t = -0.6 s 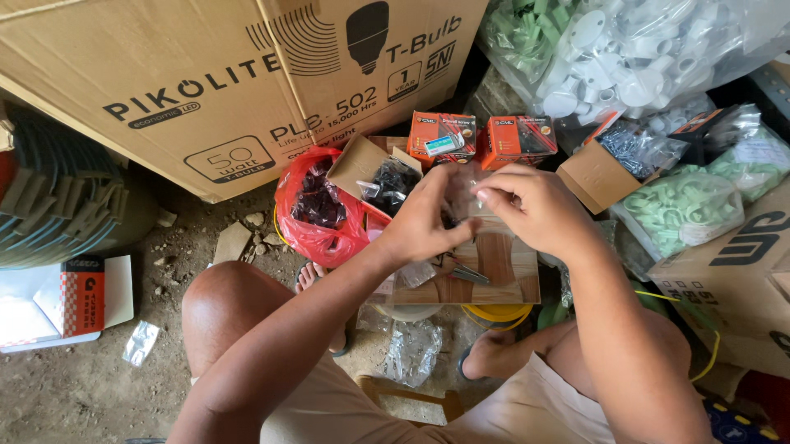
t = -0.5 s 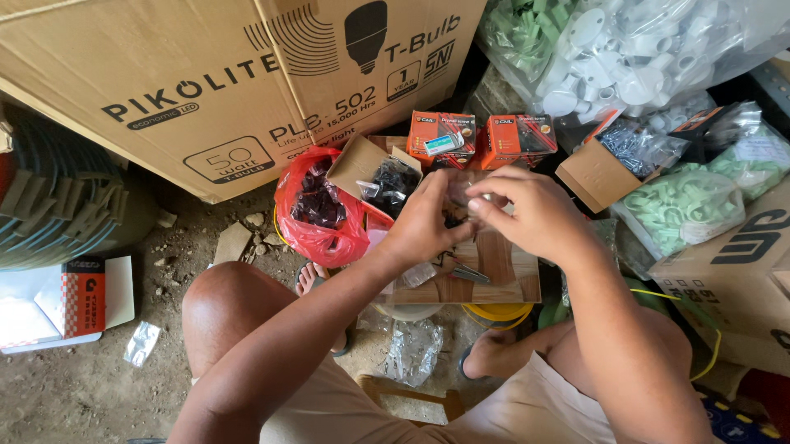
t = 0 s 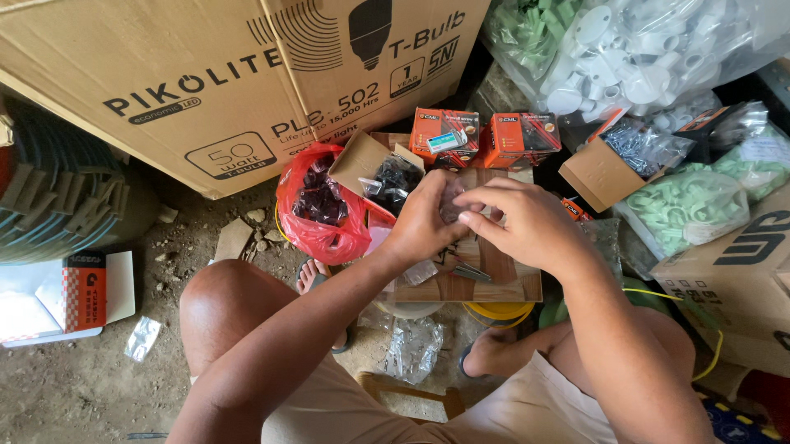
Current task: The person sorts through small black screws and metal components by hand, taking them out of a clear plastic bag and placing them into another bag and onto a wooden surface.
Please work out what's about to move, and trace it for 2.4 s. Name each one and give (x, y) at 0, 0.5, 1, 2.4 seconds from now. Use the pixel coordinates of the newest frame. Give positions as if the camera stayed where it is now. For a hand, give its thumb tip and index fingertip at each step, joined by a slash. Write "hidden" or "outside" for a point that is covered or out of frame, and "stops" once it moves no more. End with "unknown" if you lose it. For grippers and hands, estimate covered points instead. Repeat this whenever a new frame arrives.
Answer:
right hand: (468, 222)/(463, 211) (501, 171)/(497, 168) (451, 225)/(452, 210) (493, 188)/(486, 179)

